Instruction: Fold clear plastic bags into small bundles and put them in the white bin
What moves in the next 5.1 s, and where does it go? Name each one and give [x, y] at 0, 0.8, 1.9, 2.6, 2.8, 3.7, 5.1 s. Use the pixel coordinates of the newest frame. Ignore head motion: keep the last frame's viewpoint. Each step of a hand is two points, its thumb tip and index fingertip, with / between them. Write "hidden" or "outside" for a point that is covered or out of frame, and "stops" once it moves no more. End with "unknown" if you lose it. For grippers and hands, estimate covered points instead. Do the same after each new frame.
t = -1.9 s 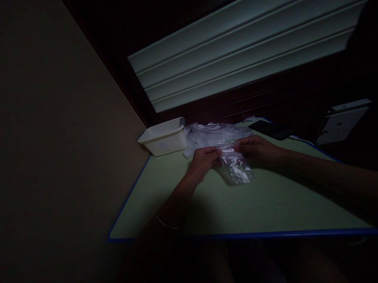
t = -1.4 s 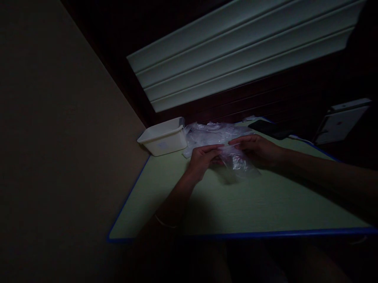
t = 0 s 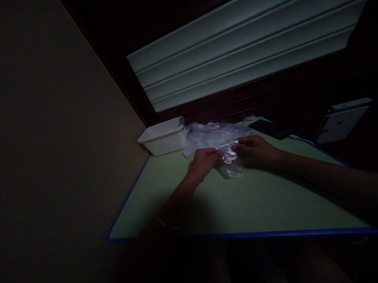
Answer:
right hand: [231, 148]/[235, 153] [230, 151]/[235, 157] [232, 145]/[237, 152] [232, 145]/[235, 152] [230, 149]/[234, 156] [231, 150]/[232, 155] [233, 148]/[229, 146]

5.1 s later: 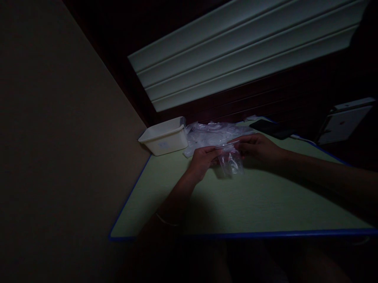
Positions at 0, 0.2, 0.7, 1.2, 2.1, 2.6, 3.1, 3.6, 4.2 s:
right hand: [233, 148]/[230, 146] [235, 148]/[231, 145] [237, 149]/[231, 148] [232, 150]/[232, 155] [234, 153]/[240, 158] [232, 150]/[233, 153] [234, 147]/[236, 150] [231, 150]/[234, 154] [233, 149]/[230, 146]

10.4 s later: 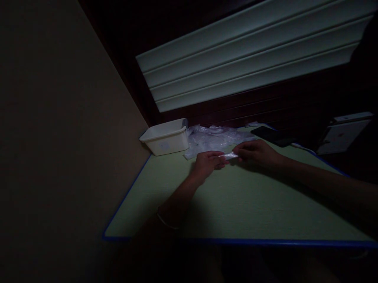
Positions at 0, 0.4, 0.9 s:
left hand: [226, 157]/[225, 154] [235, 160]/[234, 161] [228, 158]/[229, 160]
right hand: [234, 151]/[234, 155] [232, 158]/[230, 162] [234, 152]/[234, 157]

